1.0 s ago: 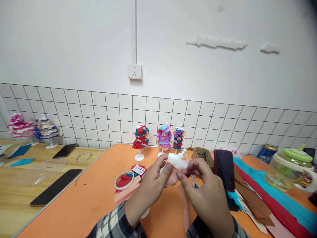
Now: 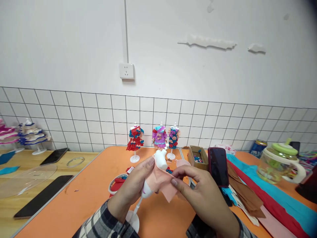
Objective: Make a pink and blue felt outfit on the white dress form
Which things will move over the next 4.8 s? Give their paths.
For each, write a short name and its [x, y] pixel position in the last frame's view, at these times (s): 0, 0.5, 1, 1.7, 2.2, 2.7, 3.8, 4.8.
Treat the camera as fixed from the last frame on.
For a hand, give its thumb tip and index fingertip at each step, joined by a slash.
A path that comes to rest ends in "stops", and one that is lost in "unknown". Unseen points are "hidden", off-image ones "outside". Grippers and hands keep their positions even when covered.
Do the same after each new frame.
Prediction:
white dress form: [156, 175] [156, 185] [155, 195] [158, 192] [159, 191] [161, 181] [149, 193] [147, 210]
pink fabric piece: [165, 183] [166, 191] [168, 201] [168, 214] [167, 194] [168, 190] [156, 204] [153, 214]
left hand: [155, 158]/[163, 174] [159, 167]/[167, 182] [159, 179]/[162, 207] unknown
right hand: [173, 179]/[172, 182] [174, 181]/[172, 183] [171, 185]/[172, 185] [170, 200]/[160, 194] [164, 182]/[160, 175] [165, 177]/[162, 168] [161, 197]/[157, 190] [156, 204]/[157, 206]

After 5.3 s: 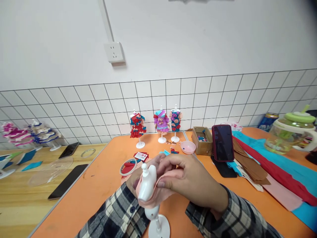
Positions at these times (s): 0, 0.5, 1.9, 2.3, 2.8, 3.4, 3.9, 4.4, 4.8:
white dress form: [149, 194] [154, 182] [154, 166] [152, 171] [149, 184] [156, 178] [157, 164] [157, 161] [155, 164]
pink fabric piece: [162, 189] [166, 184] [162, 167] [159, 176] [154, 188] [158, 183] [156, 164] [156, 162] [155, 165]
left hand: [146, 178]/[164, 168] [152, 163]/[165, 166] [150, 160]/[158, 147] [144, 162]/[153, 152] [144, 172]/[155, 169] [164, 166]/[167, 168] [165, 169]/[166, 170] [165, 169]/[165, 162] [157, 174]/[157, 170]
right hand: [157, 183]/[155, 179] [164, 175]/[156, 164] [169, 160]/[165, 160] [166, 165]/[162, 163] [161, 176]/[157, 178] [160, 173]/[157, 156] [161, 160]/[163, 156] [160, 159]/[167, 156] [160, 163]/[162, 150]

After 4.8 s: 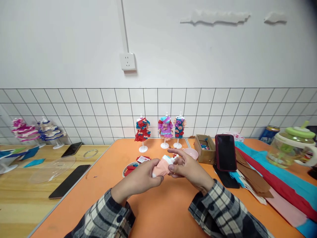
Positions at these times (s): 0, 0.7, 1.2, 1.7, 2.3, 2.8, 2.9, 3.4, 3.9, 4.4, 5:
white dress form: [161, 168] [163, 188] [164, 189] [162, 189] [162, 187] [160, 188] [159, 189] [160, 191] stops
pink fabric piece: [161, 169] [165, 189] [166, 189] [166, 189] [165, 185] [163, 188] [163, 188] [163, 190] stops
white tape strip: hidden hidden hidden hidden [211, 188] [205, 186] [200, 182] [167, 198] stops
left hand: [163, 177]/[163, 174] [162, 194]/[161, 194] [163, 192]/[166, 188] [164, 199]/[169, 185] [162, 202]/[172, 196] [158, 193]/[162, 183] [159, 193]/[162, 181] [160, 182]/[164, 185] [161, 193]/[163, 182] [163, 194]/[165, 181] [161, 195]/[163, 179]
right hand: [168, 167]/[168, 154] [172, 190]/[173, 186] [173, 190]/[172, 192] [207, 175]/[205, 177] [212, 186]/[216, 192] [208, 183]/[210, 187] [203, 180]/[203, 184] [170, 197]/[172, 199] [169, 196]/[172, 202] [170, 196]/[173, 202] [172, 193]/[176, 191]

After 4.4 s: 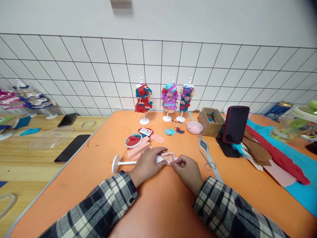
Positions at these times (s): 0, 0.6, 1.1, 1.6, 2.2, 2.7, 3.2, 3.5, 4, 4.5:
white dress form: [164, 159] [164, 159] [163, 159] [162, 157] [165, 148] [172, 146] [168, 146] [165, 145] [149, 165] [151, 150]
pink fabric piece: [168, 158] [168, 158] [166, 157] [165, 157] [167, 141] [170, 141] [162, 138] [159, 138] [146, 164] [146, 154]
white tape strip: [168, 164] [169, 164] [168, 164] [166, 163] hidden hidden hidden hidden [146, 160] [150, 147]
left hand: [166, 161]/[167, 151] [164, 162]/[165, 149] [163, 162]/[165, 149] [159, 159]/[161, 143] [166, 160]/[162, 139] [179, 152]/[172, 154] [170, 142]/[170, 137] [168, 144]/[161, 134] [114, 159]/[140, 125] [136, 154]/[147, 140]
right hand: [172, 163]/[175, 168] [174, 161]/[178, 159] [173, 161]/[179, 158] [177, 158]/[179, 150] [178, 147]/[178, 139] [182, 144]/[181, 138] [185, 148]/[179, 143] [169, 161]/[161, 156] [166, 163]/[153, 157] [166, 151]/[158, 145]

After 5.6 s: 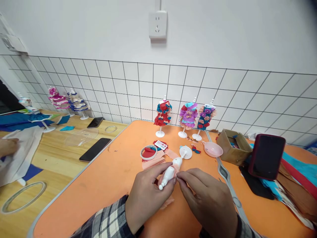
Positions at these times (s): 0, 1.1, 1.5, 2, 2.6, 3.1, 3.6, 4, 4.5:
pink fabric piece: [173, 176] [175, 177] [175, 180] [174, 176] [172, 177] [172, 175] [172, 177] [172, 175] [165, 178]
left hand: [171, 179]/[174, 166] [172, 180]/[174, 167] [174, 181]/[176, 168] [172, 180]/[175, 168] [169, 177]/[173, 168] [169, 175]/[172, 165] [168, 176]/[171, 166] [169, 174]/[172, 165] [164, 169]/[164, 162]
right hand: [184, 178]/[178, 178] [184, 180]/[180, 181] [183, 179]/[181, 182] [183, 178]/[179, 181] [179, 177]/[176, 179] [178, 174]/[175, 175] [177, 175]/[175, 178] [176, 174]/[176, 177] [184, 165]/[185, 168]

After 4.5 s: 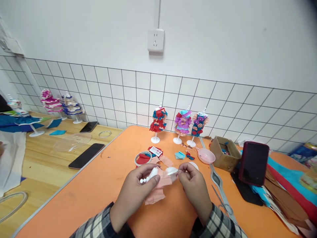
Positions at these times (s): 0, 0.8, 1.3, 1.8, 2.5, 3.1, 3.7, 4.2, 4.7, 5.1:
white dress form: [161, 177] [146, 186] [146, 186] [147, 183] [157, 195] [171, 172] [172, 172] [168, 168] [165, 167] [164, 167]
pink fabric piece: [158, 185] [134, 194] [133, 194] [134, 190] [147, 190] [162, 169] [163, 170] [161, 167] [160, 166] [160, 164]
left hand: [158, 176]/[159, 168] [140, 174]/[144, 175] [140, 173]/[145, 173] [139, 170]/[142, 168] [160, 172]/[157, 171] [161, 168]/[160, 171] [162, 170]/[161, 173] [161, 165]/[157, 171] [159, 162]/[153, 171] [161, 164]/[154, 171]
right hand: [178, 172]/[179, 174] [221, 140]/[219, 140] [228, 145]/[225, 144] [228, 145]/[227, 144] [171, 197]/[157, 202] [173, 175]/[168, 170] [173, 174]/[171, 166] [168, 178]/[169, 166] [168, 172]/[163, 160] [161, 175]/[163, 164]

